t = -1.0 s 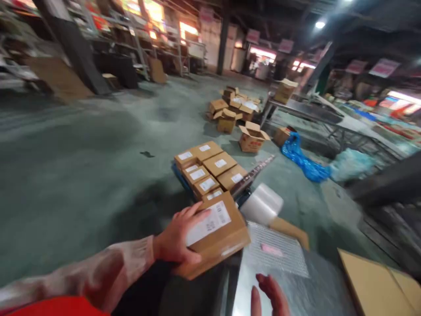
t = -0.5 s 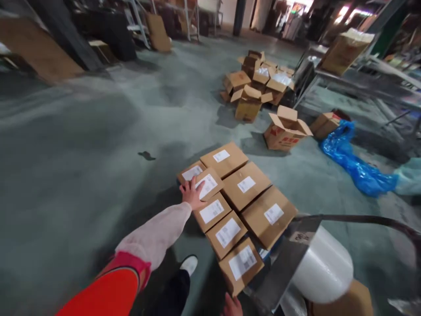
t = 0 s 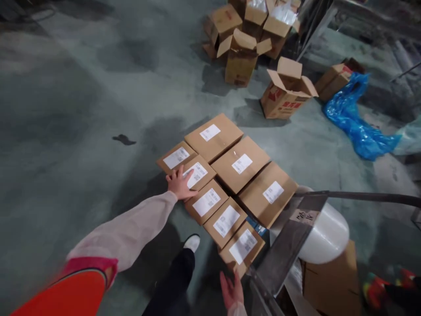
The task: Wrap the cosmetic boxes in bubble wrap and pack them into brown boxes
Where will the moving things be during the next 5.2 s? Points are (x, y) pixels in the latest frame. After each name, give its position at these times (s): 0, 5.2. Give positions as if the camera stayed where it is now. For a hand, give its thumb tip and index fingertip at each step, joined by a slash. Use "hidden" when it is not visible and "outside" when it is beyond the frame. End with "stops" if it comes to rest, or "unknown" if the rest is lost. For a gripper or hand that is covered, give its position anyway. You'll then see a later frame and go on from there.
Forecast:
left hand: (196, 192)/(192, 169) (260, 227)/(256, 226)
right hand: (237, 266)/(233, 271) (239, 237)/(240, 252)

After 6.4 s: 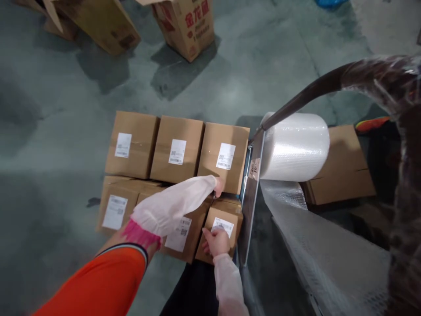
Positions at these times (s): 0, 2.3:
right hand: (204, 228)/(207, 240) outside

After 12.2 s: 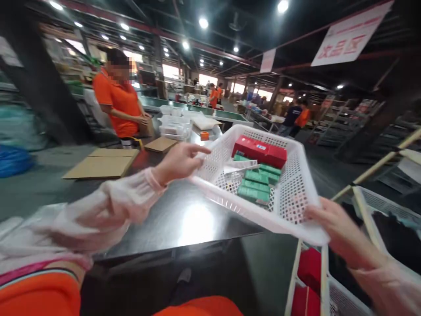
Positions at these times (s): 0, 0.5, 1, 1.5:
white basket with red and green boxes: (257, 180) (166, 197) (159, 202) (166, 205)
left hand: (201, 162)/(209, 154) (124, 212)/(129, 205) (119, 218)/(121, 211) unknown
right hand: (285, 206)/(280, 201) (191, 209)/(190, 205) (184, 212)/(187, 209) (184, 211)/(187, 209)

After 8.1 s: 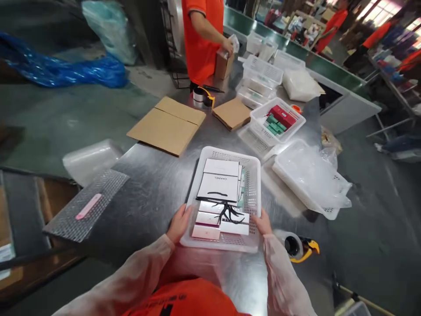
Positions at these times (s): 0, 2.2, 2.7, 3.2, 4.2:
stack of white paper gift bags: (219, 183) (223, 169) (218, 170) (196, 184) (237, 182)
pink and purple cosmetic box: (210, 208) (210, 208) (210, 208) (210, 205) (209, 198)
right hand: (251, 215)/(253, 206) (231, 179)/(232, 178) (230, 181)/(232, 180) (215, 215)/(209, 199) (235, 243)/(233, 238)

